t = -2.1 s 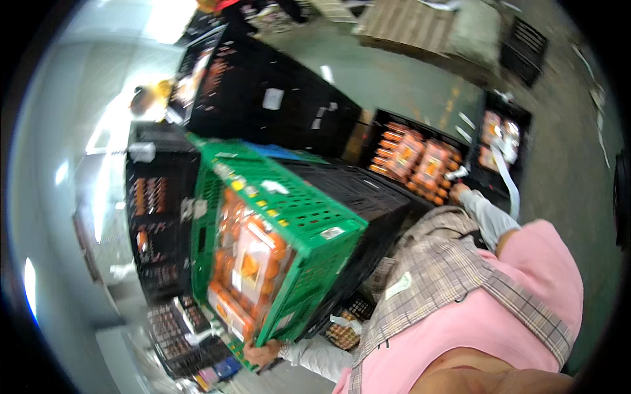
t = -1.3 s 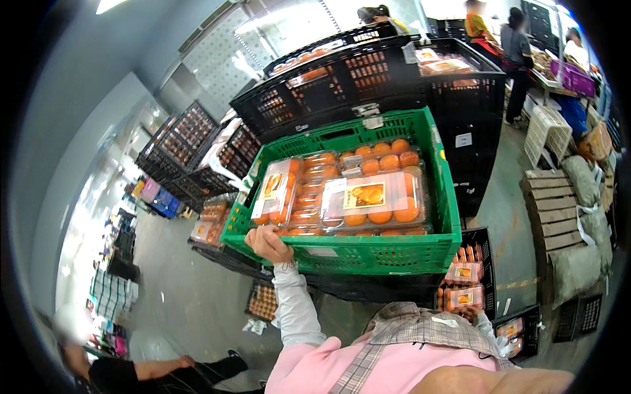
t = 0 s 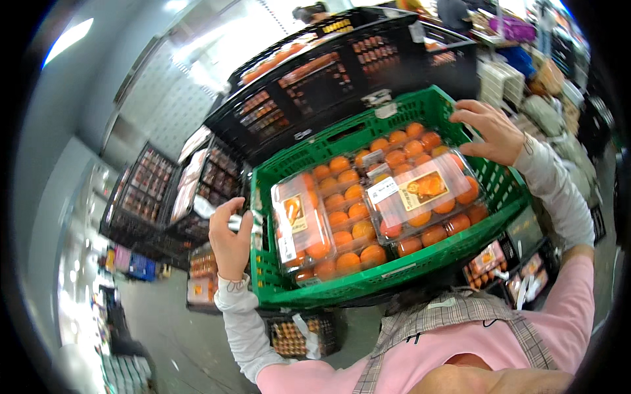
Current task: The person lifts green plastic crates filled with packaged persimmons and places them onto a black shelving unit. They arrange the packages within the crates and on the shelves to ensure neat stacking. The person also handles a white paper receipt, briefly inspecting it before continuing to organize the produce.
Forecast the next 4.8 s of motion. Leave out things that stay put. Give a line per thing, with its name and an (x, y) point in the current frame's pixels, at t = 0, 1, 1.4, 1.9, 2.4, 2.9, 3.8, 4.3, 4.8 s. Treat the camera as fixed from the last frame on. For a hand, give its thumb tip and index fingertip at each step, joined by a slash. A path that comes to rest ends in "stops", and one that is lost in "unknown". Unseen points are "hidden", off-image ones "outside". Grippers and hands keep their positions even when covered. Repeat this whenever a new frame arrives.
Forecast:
green crate of packaged persimmons: (375, 202) (375, 202) (375, 202) (399, 206) (426, 193) (440, 187) (460, 157) (428, 194) (398, 198)
left hand: (247, 216)/(240, 202) (504, 194)/(499, 176) (491, 191)/(469, 203) (501, 196)/(495, 216) (510, 200)/(503, 215) (510, 204)/(497, 216) (491, 204)/(487, 207) (285, 261)/(262, 260) (260, 224)/(258, 226)
right hand: (467, 149)/(458, 118) (581, 208)/(580, 198) (533, 285)/(531, 282) (540, 267)/(540, 262) (531, 281)/(532, 279) (533, 273)/(534, 270) (545, 217)/(546, 220) (484, 125)/(469, 125) (483, 129)/(481, 131)

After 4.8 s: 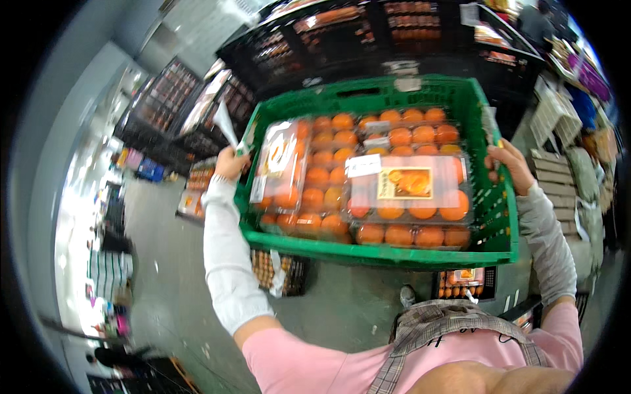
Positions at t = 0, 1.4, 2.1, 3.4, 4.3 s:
green crate of packaged persimmons: (373, 177) (439, 208) (472, 237) (449, 248) (449, 248)
black crate of packaged persimmons: (350, 39) (350, 39) (350, 39) (350, 39) (291, 50)
left hand: (248, 157)/(246, 159) (282, 215)/(281, 209) (415, 190)/(419, 179) (353, 88)/(357, 77) (223, 33)/(225, 42)
right hand: (491, 147)/(490, 148) (558, 176)/(544, 168) (531, 293)/(533, 295) (421, 281)/(412, 286) (365, 11)/(374, 12)

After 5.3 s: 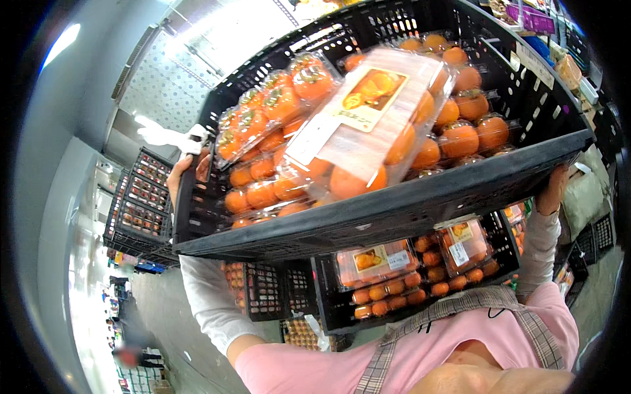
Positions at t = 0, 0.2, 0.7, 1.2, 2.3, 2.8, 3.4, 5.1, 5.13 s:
black crate of packaged persimmons: (365, 143) (398, 181) (458, 267) (438, 281) hidden hidden hidden (495, 279) (495, 279)
long white paper label strip: (541, 317) (541, 317) (541, 317) (541, 317) (541, 317) (564, 306) (590, 303) (614, 248) (612, 245)
left hand: (189, 158)/(208, 148) (183, 225)/(215, 188) (268, 346)/(278, 315) (267, 331)/(263, 319) (593, 285)/(595, 273) (569, 340)/(564, 339) (581, 297)/(572, 316) unknown
right hand: (563, 164)/(545, 149) (567, 185)/(553, 174) (571, 240)/(568, 233) (566, 292)/(550, 257) (555, 316)/(555, 312) (552, 326)/(551, 328) (588, 320)/(585, 320) unknown

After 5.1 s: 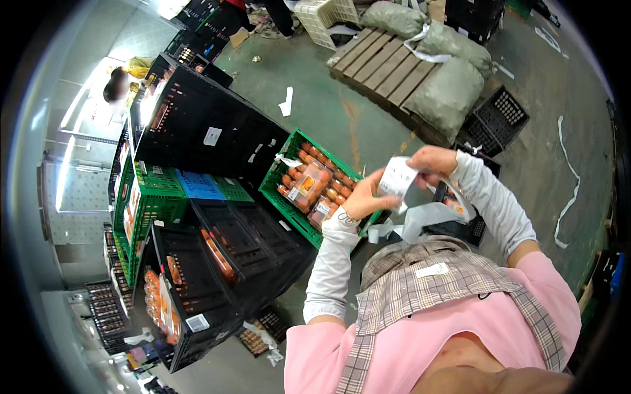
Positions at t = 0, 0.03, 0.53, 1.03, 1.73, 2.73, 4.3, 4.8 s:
long white paper label strip: (399, 182) (392, 180) (352, 166) (341, 148) (377, 82) (312, 63) (312, 153) (292, 145)
left hand: (398, 198)/(400, 171) (395, 200)/(397, 179) (354, 206)/(360, 199) (346, 172)/(357, 166) (378, 92)/(368, 85) (315, 107)/(311, 106) (345, 257)/(348, 264) (182, 307)/(187, 315)
right hand: (408, 164)/(412, 181) (405, 156)/(408, 171) (353, 123)/(354, 127) (329, 113)/(331, 117) (370, 74)/(362, 77) (297, 36)/(295, 39) (313, 158)/(311, 157) (298, 149)/(296, 148)

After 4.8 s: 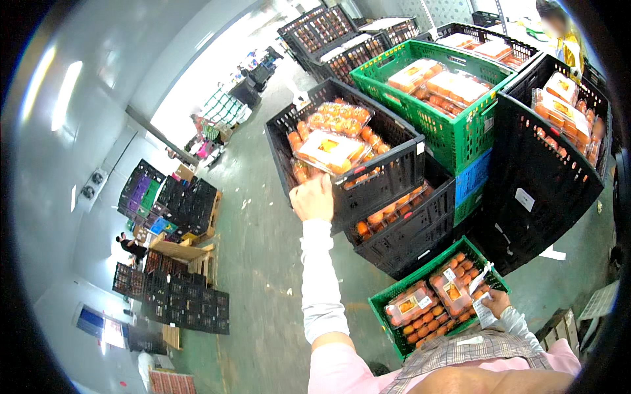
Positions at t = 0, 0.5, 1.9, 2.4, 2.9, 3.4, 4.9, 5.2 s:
black crate of packaged persimmons: (343, 153) (351, 143) stops
long white paper label strip: (483, 308) (500, 304) (574, 220) (568, 231) (567, 235) (568, 232) (575, 222) (562, 245)
clear clamshell pack of persimmons: (338, 119) (338, 119) (297, 120) (297, 127) (321, 106) (318, 115) stops
left hand: (326, 179)/(320, 181) (324, 172)/(321, 184) (293, 125)/(284, 131) (290, 137)/(291, 135) (305, 126)/(299, 124) (347, 125)/(334, 119) (500, 89)/(501, 76) (591, 270)/(616, 221)
right hand: (484, 303)/(488, 298) (502, 297)/(505, 295) (581, 213)/(579, 216) (580, 223)/(579, 225) (582, 221)/(581, 224) (580, 221)/(580, 224) (579, 216)/(577, 211) (576, 240)/(574, 235)

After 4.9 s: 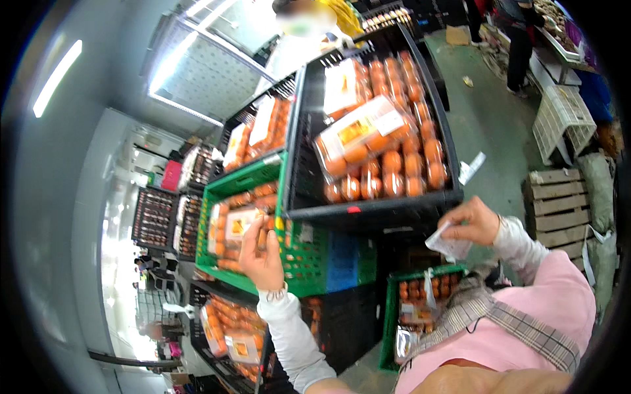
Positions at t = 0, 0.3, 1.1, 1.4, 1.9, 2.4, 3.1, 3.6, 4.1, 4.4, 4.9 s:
long white paper label strip: (449, 244) (458, 247) (536, 237) (551, 200) (587, 153) (572, 93) (515, 43) (496, 152) (475, 100) (450, 83) (438, 95)
left hand: (272, 237)/(262, 222) outside unknown
right hand: (447, 235)/(443, 228) (469, 227)/(463, 223) (553, 201)/(551, 193) (570, 162)/(566, 158) (589, 101)/(586, 104) unknown

